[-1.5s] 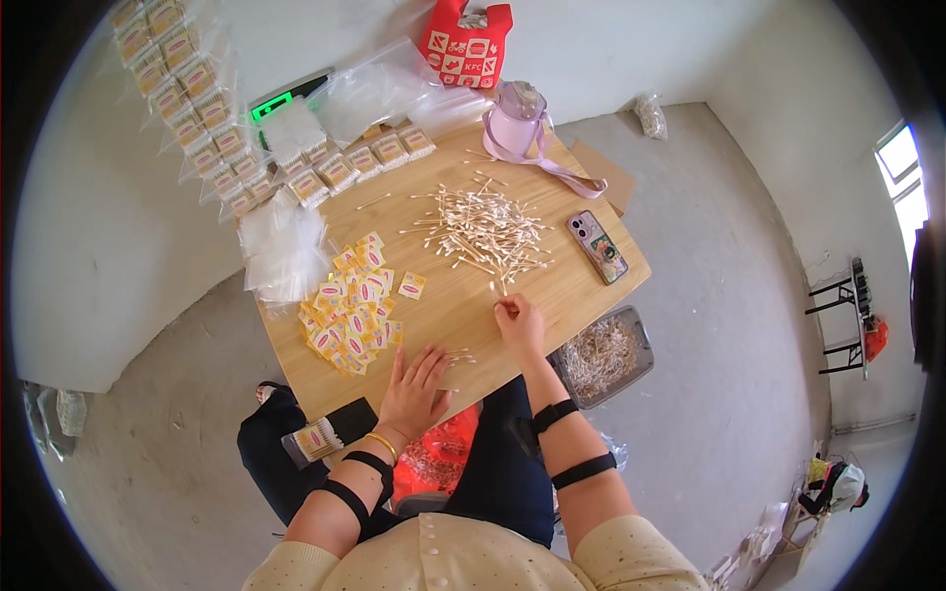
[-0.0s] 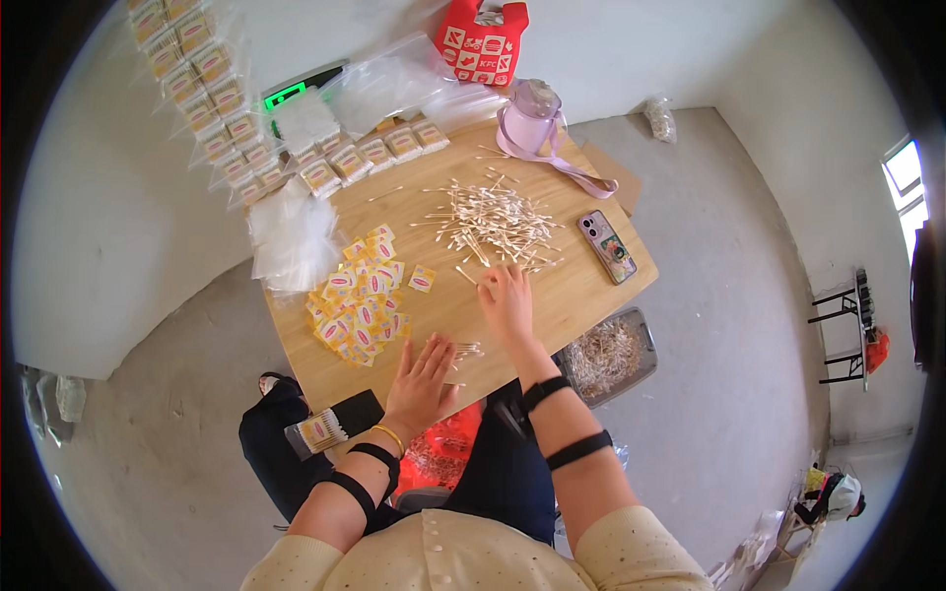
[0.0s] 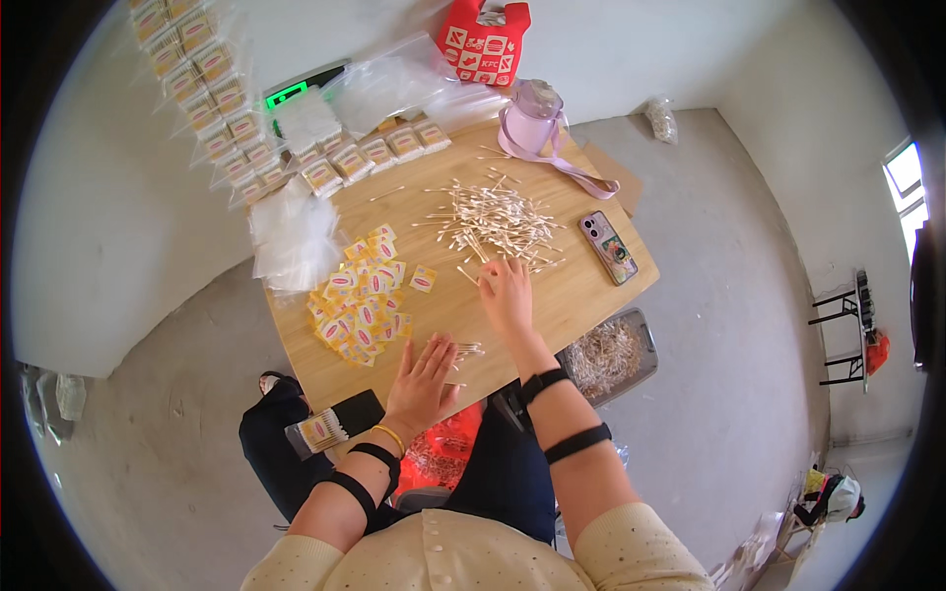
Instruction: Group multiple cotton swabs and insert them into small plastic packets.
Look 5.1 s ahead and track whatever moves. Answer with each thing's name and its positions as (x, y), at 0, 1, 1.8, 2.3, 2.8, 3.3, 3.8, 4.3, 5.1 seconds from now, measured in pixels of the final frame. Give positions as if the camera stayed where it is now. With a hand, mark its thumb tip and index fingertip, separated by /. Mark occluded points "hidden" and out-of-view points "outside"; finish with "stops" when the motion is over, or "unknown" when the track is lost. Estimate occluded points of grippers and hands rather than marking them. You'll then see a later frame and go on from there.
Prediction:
pair of cotton swabs: (473, 266) (454, 311) (443, 321) (444, 328) (445, 327) hidden hidden hidden hidden
left hand: (456, 388)/(453, 344) (457, 389)/(455, 347) (457, 388)/(455, 346) (438, 378)/(439, 349) (433, 356)/(430, 353) (435, 335)/(438, 333) (453, 389)/(447, 343) (457, 393)/(448, 345) (460, 364)/(444, 322)
right hand: (484, 283)/(488, 276) (481, 268)/(484, 266) (454, 326)/(448, 315) (492, 328)/(489, 321) (484, 334)/(485, 322) stops

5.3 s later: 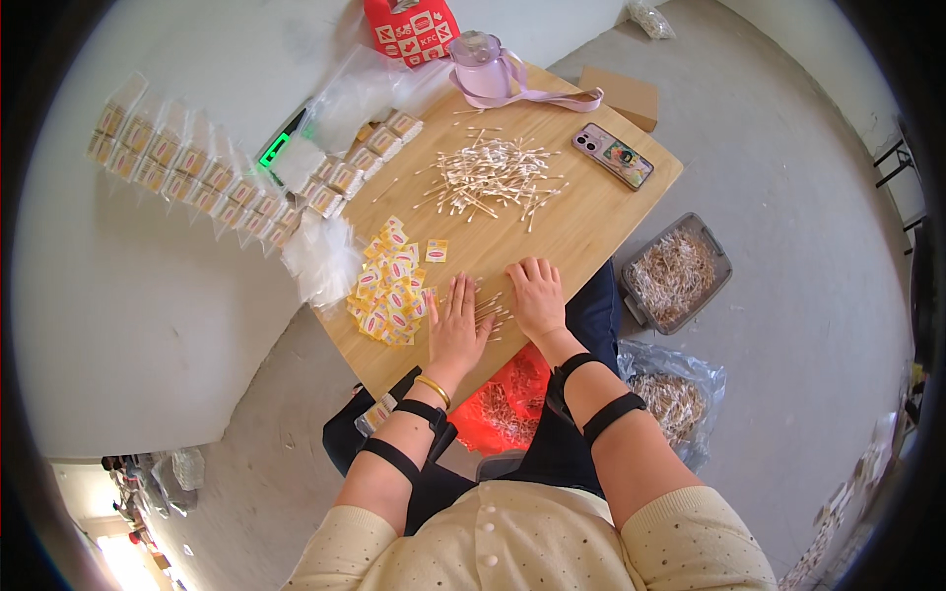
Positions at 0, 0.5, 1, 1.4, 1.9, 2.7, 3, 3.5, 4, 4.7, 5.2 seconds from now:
small bunch of cotton swabs: (485, 309) (486, 316) (479, 321) (477, 322) (480, 318) (480, 310) (466, 319) (474, 319) stops
single cotton swab: hidden hidden hidden hidden hidden hidden (472, 344) (461, 404) (486, 420) hidden hidden
left hand: (493, 316)/(467, 280) (501, 342)/(476, 302) (476, 350)/(441, 315) (491, 345)/(455, 308) (494, 368)/(478, 330) (490, 360)/(467, 325) (460, 353)/(453, 345) (449, 408)/(445, 405) (471, 436)/(464, 425) (487, 405)/(479, 396) (485, 405)/(478, 399)
right hand: (514, 286)/(509, 272) (512, 284)/(509, 272) (502, 343)/(506, 289) (485, 348)/(486, 295) (491, 319)/(488, 311) (486, 313)/(488, 309) (475, 345)/(473, 338) (475, 405)/(477, 398) (500, 415)/(505, 403) (542, 249)/(538, 221) (531, 261)/(519, 241)

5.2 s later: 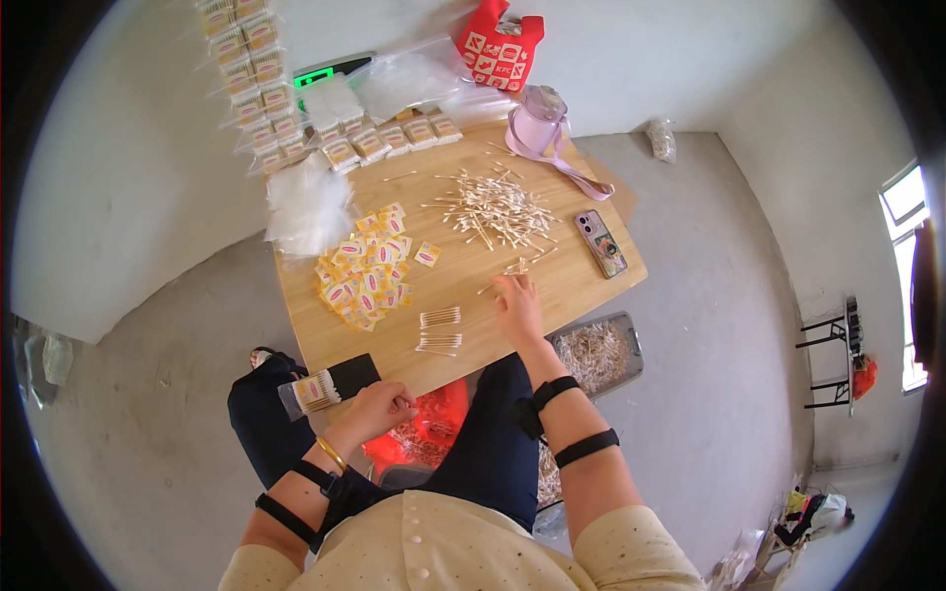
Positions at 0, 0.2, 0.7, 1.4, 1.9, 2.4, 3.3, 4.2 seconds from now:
single cotton swab: (489, 285) (494, 281) (494, 281) (468, 296) (442, 315) hidden hidden hidden
right hand: (500, 299)/(498, 278) (523, 290)/(521, 270) (512, 272)/(512, 269) (470, 296)/(472, 291) (461, 331)/(460, 324) (451, 365)/(440, 346) (452, 350)/(445, 335) (455, 334)/(445, 321)

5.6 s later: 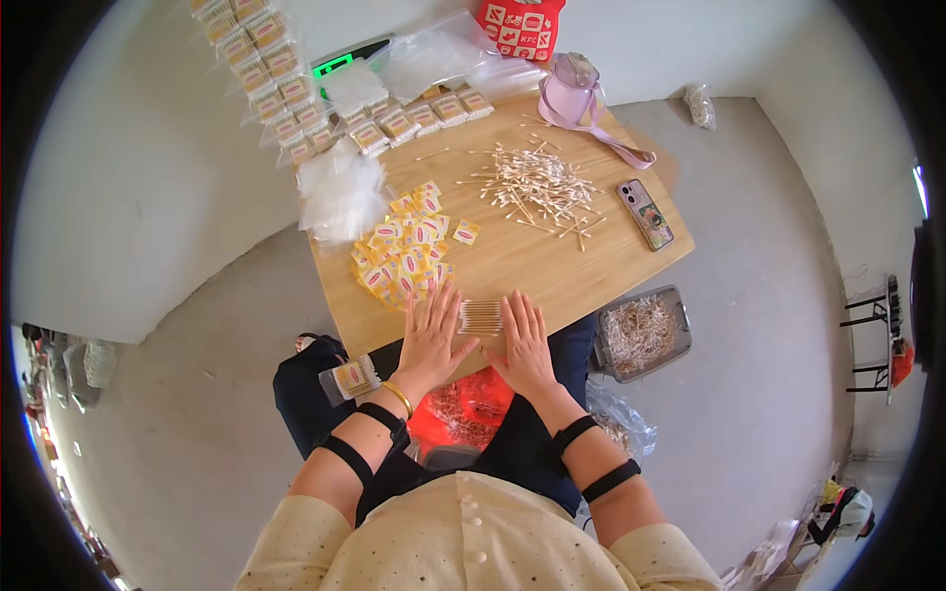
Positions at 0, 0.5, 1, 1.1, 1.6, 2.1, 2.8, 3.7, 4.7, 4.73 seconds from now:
small bunch of cotton swabs: (480, 316) (470, 318) (482, 317) (482, 314) (475, 317) (472, 318) (395, 358) (388, 362) (377, 368) (379, 367)
small labelled plastic packet: (349, 380) (349, 380) (349, 380) (349, 380) (349, 380) (349, 380) (360, 369) (366, 369) stops
left hand: (481, 342)/(464, 295) (485, 347)/(453, 296) (484, 349)/(471, 303) (484, 349)/(471, 303) (477, 343)/(451, 296) (467, 340)/(434, 296) (333, 348)/(351, 372) (334, 348)/(353, 368) (344, 360)/(357, 371) (347, 361)/(358, 369)
right hand: (487, 350)/(508, 299) (469, 340)/(489, 295) (478, 335)/(490, 290) (483, 334)/(493, 289) (474, 344)/(498, 294) (463, 339)/(489, 293) (401, 381)/(408, 328) (389, 385)/(392, 334) (400, 372)/(395, 336) (401, 370)/(394, 337)

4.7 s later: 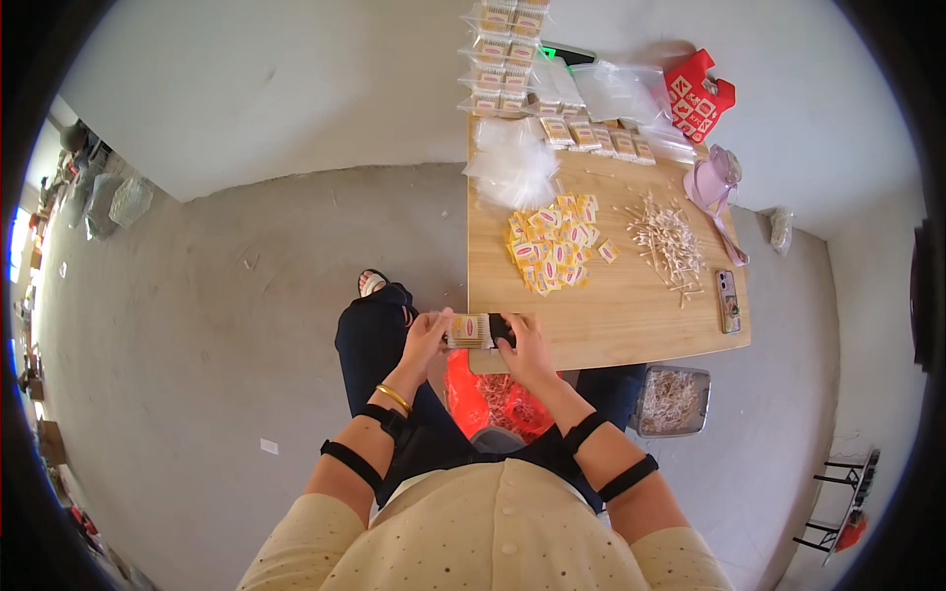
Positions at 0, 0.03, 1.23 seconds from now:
small bunch of cotton swabs: (471, 331) (473, 331) (443, 327)
small labelled plastic packet: (466, 329) (468, 330) (439, 328)
right hand: (494, 344)/(504, 309) (495, 343)/(501, 310) (464, 335)/(458, 328)

